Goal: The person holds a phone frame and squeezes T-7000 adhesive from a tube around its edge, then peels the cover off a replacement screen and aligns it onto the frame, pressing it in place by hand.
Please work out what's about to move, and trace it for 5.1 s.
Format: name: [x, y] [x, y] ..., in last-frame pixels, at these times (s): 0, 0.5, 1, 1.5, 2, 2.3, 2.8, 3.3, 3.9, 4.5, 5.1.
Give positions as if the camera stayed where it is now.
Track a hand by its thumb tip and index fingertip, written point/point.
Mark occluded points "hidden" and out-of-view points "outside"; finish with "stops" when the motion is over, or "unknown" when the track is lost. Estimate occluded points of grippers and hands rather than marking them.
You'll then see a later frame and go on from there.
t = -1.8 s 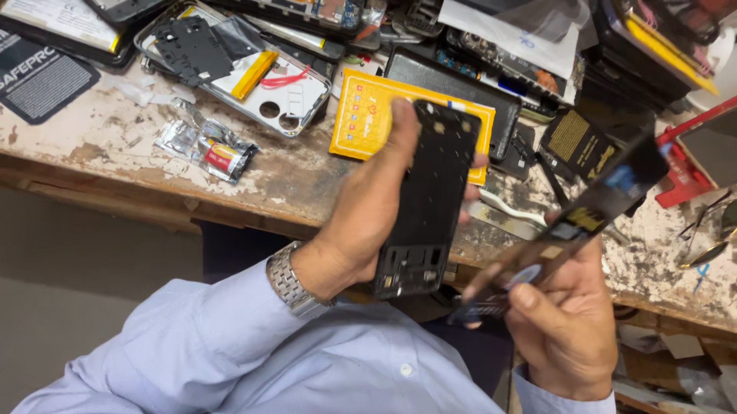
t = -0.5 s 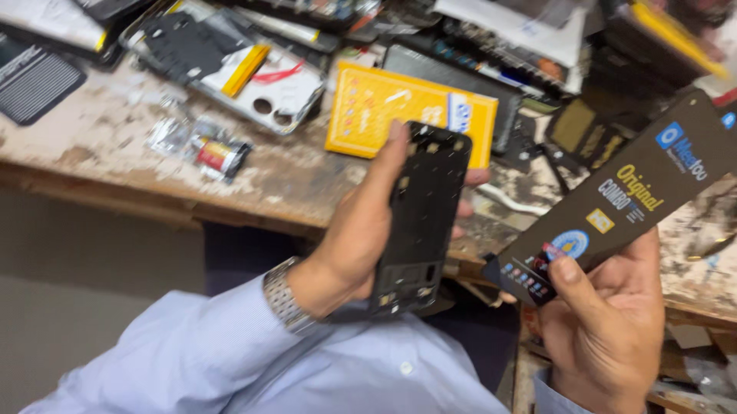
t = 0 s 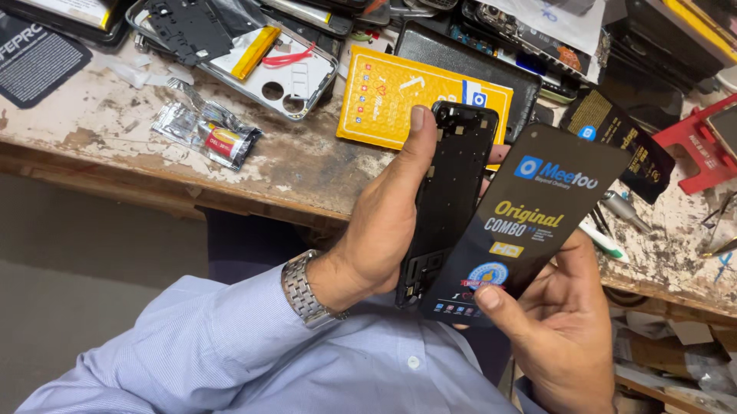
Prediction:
black phone frame with exposed internals: [447, 201] [450, 194] [452, 183] [458, 197] [465, 198] [473, 200] [474, 212] [457, 193] [454, 189] [461, 196] [518, 236]
black Meetoo replacement screen: [521, 228] [506, 224] [499, 226] [467, 225] [466, 221] [472, 210] [476, 213] [458, 190] [455, 187] [461, 195] [518, 239]
left hand: [415, 115]/[499, 147] [411, 131]/[456, 115] [420, 130]/[488, 112] [400, 113]/[513, 121] [399, 121]/[496, 129] [410, 118]/[516, 121] [505, 174]/[528, 127] [496, 141]/[521, 111] [495, 149]/[515, 109] [512, 159]/[531, 126] [557, 235]/[553, 116]
right hand: [482, 289]/[524, 219] [473, 284]/[516, 221] [469, 283]/[510, 222] [457, 277]/[530, 193] [462, 269]/[540, 189] [459, 266]/[530, 191] [466, 270]/[532, 193] [529, 267]/[504, 241] [503, 261]/[503, 248] [520, 248]/[513, 237] [613, 174]/[586, 170]

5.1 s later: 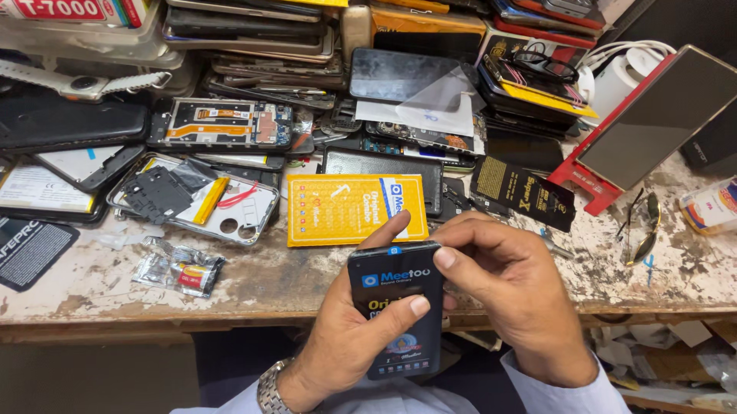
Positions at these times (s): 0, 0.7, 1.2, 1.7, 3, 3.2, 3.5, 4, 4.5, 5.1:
black phone frame with exposed internals: [398, 308] [363, 251] [373, 235] [434, 228] [397, 236] [390, 246] [376, 237] [328, 227] [327, 225] [333, 225]
black Meetoo replacement screen: [398, 310] [363, 251] [373, 234] [439, 224] hidden hidden hidden hidden hidden hidden
left hand: [420, 302]/[405, 219] [374, 226]/[380, 188] [384, 206]/[386, 176] [392, 226]/[396, 172] [443, 279]/[377, 197] [445, 298]/[388, 222] [420, 283]/[371, 219] [373, 276]/[323, 209] [353, 269]/[316, 200] [350, 276]/[307, 198]
right hand: [440, 253]/[428, 252] [436, 305]/[422, 286] [435, 281]/[426, 262] [470, 263]/[446, 243] [462, 273]/[469, 243] [454, 283]/[459, 252] [456, 290]/[460, 261] [407, 282]/[404, 262] [398, 266]/[394, 256] [391, 274]/[399, 255]

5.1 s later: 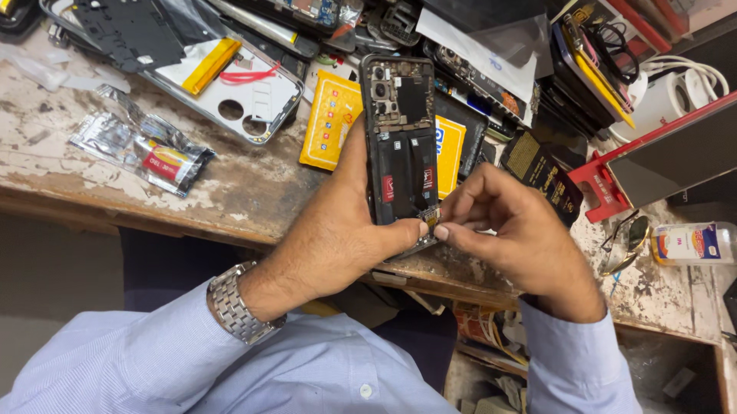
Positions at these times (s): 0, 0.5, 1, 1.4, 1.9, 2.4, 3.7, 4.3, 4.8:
black phone frame with exposed internals: [402, 154] [407, 160] [406, 160] [409, 153] [376, 140] [357, 130] [357, 135] [382, 136] [477, 192]
left hand: [420, 227]/[388, 105] [407, 238]/[388, 113] [407, 237]/[393, 115] [405, 227]/[406, 139] [394, 200]/[369, 116] [379, 189]/[362, 114] [379, 186]/[383, 131] [413, 203]/[413, 133] [451, 208]/[471, 180]
right hand: [444, 234]/[462, 215] [432, 242]/[437, 206] [425, 244]/[446, 211] [431, 241]/[439, 210] [412, 239]/[420, 219] [398, 225]/[399, 202] [417, 217]/[410, 199] [445, 233]/[462, 197] [552, 227]/[546, 200]

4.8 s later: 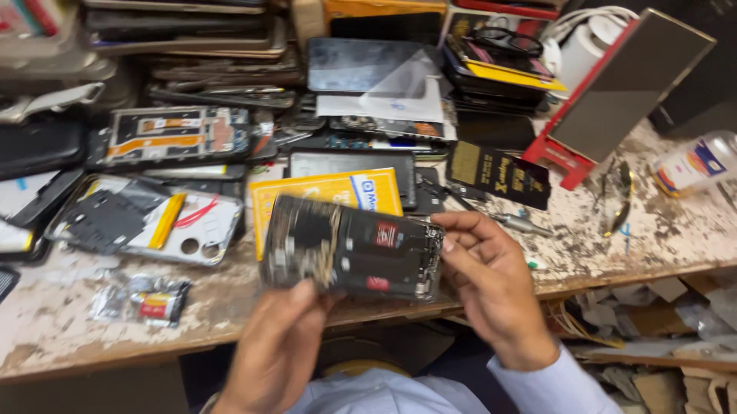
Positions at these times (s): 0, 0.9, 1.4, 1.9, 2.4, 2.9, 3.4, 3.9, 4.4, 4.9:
black phone frame with exposed internals: [352, 248] [405, 323] [396, 320] [388, 326] [391, 329] [402, 326] [410, 324] [410, 329] [406, 331] [402, 331]
left hand: [302, 283]/[337, 244] [404, 304]/[407, 285] [395, 304]/[398, 277] [389, 310]/[392, 277] [391, 312]/[396, 280] [398, 316]/[400, 281] [405, 312]/[404, 257] [407, 313]/[404, 259] [397, 306]/[400, 256] [397, 304]/[398, 256]
right hand: [444, 244]/[435, 221] [443, 278]/[449, 267] [437, 276]/[441, 261] [418, 284]/[424, 260] [427, 285]/[423, 266] [435, 282]/[435, 261] [443, 291]/[436, 264] [443, 288]/[434, 267] [435, 274]/[461, 246] [442, 276]/[465, 242]

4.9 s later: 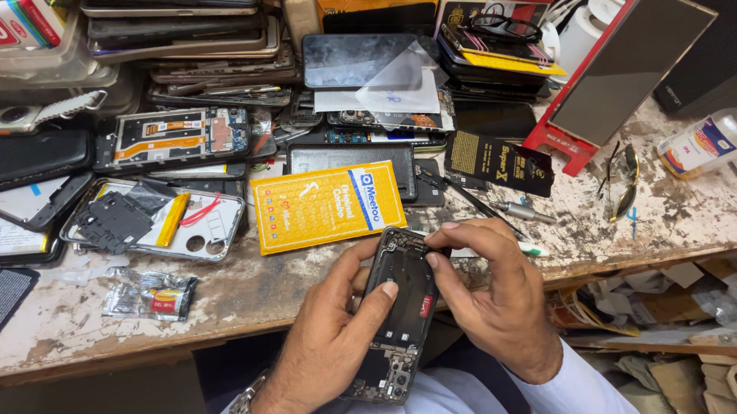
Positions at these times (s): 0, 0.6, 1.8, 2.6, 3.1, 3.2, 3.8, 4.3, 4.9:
left hand: [389, 290]/[391, 244] [391, 286]/[394, 245] [382, 271]/[388, 253] [381, 273]/[386, 244] [375, 273]/[379, 242] [375, 274]/[380, 244] [380, 275]/[385, 242] [378, 275]/[384, 240] [376, 269]/[380, 259]
right hand: [432, 262]/[450, 226] [436, 259]/[433, 236] [435, 279]/[421, 249] [438, 293]/[411, 255] [433, 288]/[405, 252] [426, 287]/[405, 253] [406, 278]/[410, 256] stops

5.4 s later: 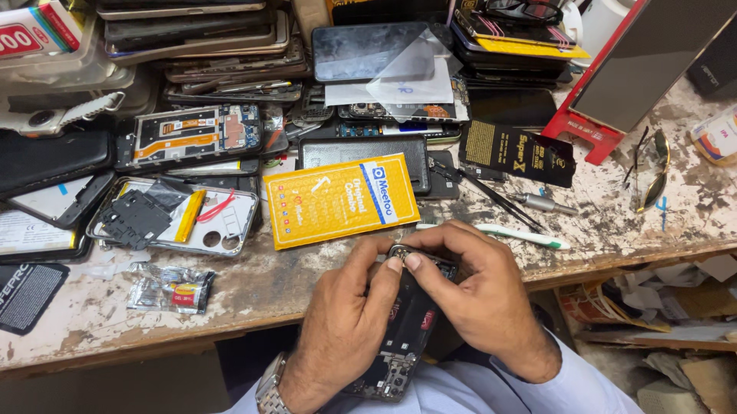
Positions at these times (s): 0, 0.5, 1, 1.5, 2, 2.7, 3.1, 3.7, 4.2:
black phone frame with exposed internals: [401, 323] [395, 317] [393, 319] [375, 336] [346, 312] [350, 298] [356, 307] [357, 304] [365, 297]
left hand: [393, 265]/[396, 253] [387, 260]/[388, 250] [385, 264]/[389, 253] [370, 294]/[368, 273] [333, 272]/[337, 252] [333, 251]/[335, 238] [340, 267]/[341, 246] [348, 255]/[342, 250] [356, 246]/[350, 242]
right hand: [411, 261]/[408, 243] [404, 262]/[406, 242] [401, 262]/[402, 243] [391, 307]/[387, 272] [405, 281]/[398, 246] [374, 264]/[368, 232] [372, 259]/[373, 241] [374, 264]/[378, 244] [377, 252]/[383, 234]

